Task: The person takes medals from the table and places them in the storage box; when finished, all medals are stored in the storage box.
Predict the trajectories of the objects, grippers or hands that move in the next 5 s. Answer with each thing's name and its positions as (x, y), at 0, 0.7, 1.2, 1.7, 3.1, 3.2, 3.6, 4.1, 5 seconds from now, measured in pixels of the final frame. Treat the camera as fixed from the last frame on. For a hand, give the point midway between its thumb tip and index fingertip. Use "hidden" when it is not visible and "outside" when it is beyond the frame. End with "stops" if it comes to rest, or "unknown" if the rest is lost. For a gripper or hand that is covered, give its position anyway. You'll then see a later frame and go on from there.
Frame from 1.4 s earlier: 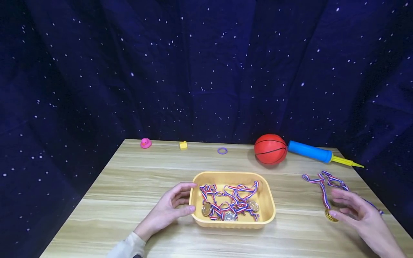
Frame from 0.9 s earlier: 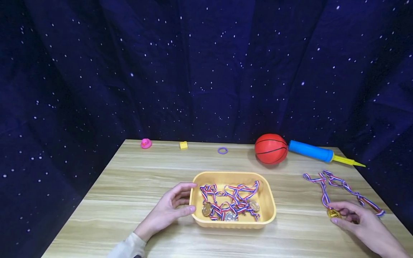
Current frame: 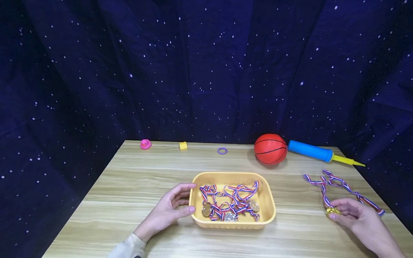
gold medal with striped ribbon: (332, 211) (330, 192) (322, 174) (306, 161) (236, 181) (234, 182) (233, 192) (230, 206) (230, 206)
right hand: (323, 209) (325, 189) (317, 172) (301, 158) (232, 175) (231, 178) (230, 188) (229, 192) (280, 153)

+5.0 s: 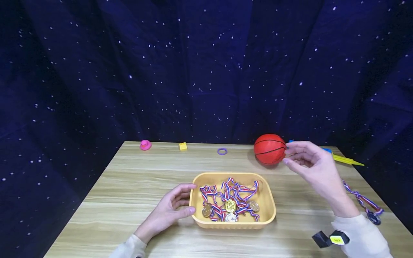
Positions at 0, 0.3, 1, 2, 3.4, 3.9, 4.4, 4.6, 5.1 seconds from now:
silver medal with striped ribbon: (374, 218) (374, 218) (374, 218) (374, 218) (356, 206) (349, 191) (343, 172) (338, 164) (319, 146)
right hand: (279, 153) (311, 152) (359, 168) (359, 199) (347, 200) (342, 187) (336, 168) (331, 160) (313, 142)

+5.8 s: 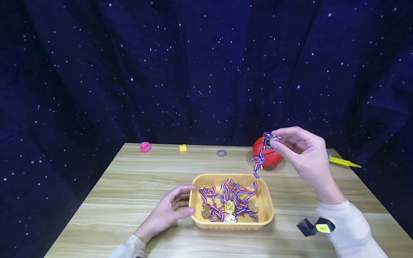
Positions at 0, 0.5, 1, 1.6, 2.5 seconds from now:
silver medal with striped ribbon: (271, 142) (244, 151) (228, 168) (220, 191) (217, 213)
right hand: (267, 140) (242, 150) (225, 164) (216, 186) (213, 207)

